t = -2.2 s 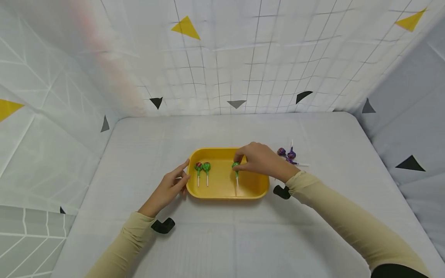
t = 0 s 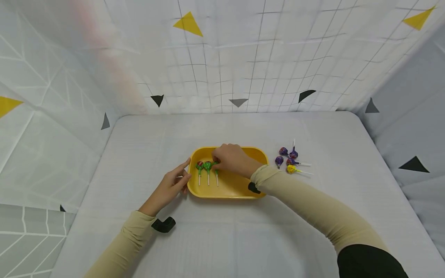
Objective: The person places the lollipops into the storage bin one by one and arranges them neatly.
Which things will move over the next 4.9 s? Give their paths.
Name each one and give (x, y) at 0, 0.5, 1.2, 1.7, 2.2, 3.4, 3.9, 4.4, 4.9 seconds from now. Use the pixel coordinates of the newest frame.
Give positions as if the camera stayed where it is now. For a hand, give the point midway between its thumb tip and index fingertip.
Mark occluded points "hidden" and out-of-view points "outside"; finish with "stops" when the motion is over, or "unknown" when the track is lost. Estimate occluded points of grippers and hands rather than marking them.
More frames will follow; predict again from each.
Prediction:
right hand: (219, 168) (220, 168) (219, 168) (219, 167) (222, 164) (257, 148) (274, 148) (283, 155) (284, 163)

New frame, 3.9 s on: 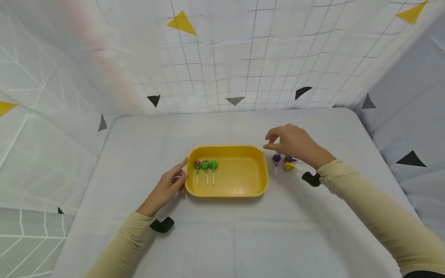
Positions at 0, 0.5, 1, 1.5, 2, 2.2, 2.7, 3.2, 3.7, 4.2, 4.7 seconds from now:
purple lollipop: (276, 161) (276, 161) (277, 163) (279, 163) (279, 167) (279, 167) (279, 165) (277, 158) (275, 153) (270, 152) (261, 152)
right hand: (270, 146) (280, 152) (281, 160) (280, 162) (281, 165) (281, 165) (280, 161) (280, 154) (278, 151) (273, 150) (265, 150)

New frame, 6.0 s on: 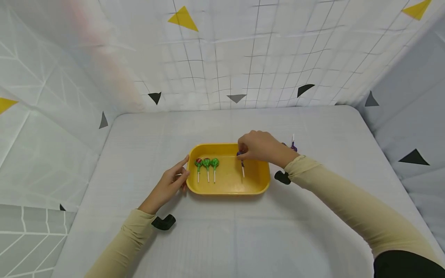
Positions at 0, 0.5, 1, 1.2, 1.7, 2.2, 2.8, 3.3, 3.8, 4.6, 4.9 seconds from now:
purple lollipop: (241, 161) (235, 164) (228, 166) (226, 167) stops
right hand: (244, 158) (239, 160) (232, 162) (230, 163) (228, 164) (227, 166) (226, 165) (227, 165) (227, 165) (229, 159) (232, 156)

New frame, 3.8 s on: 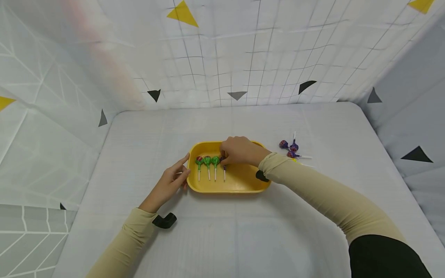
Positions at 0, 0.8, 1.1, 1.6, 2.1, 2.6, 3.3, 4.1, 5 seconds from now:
right hand: (227, 163) (230, 158) (233, 155) (241, 149) (255, 145) (270, 142) (289, 142) (288, 147) (287, 143)

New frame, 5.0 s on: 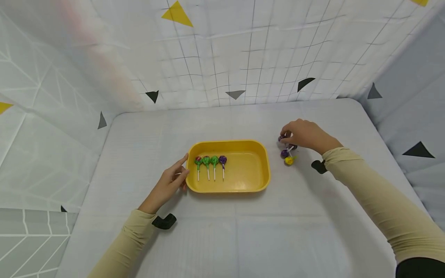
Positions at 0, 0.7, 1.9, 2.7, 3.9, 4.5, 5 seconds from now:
purple lollipop: (283, 144) (276, 145) (265, 148) (257, 151) (245, 159) (240, 163) (236, 165)
right hand: (286, 142) (278, 142) (268, 146) (260, 150) (248, 157) (243, 160) (239, 161)

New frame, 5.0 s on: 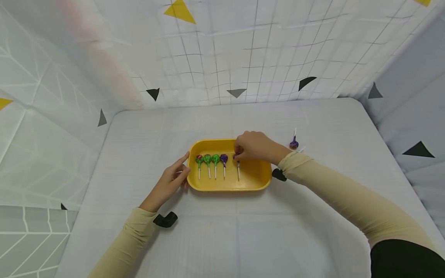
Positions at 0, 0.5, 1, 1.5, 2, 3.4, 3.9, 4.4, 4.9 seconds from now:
right hand: (241, 159) (239, 157) (238, 159) (236, 160) (235, 160) (250, 149) (263, 145) (277, 146) (285, 149)

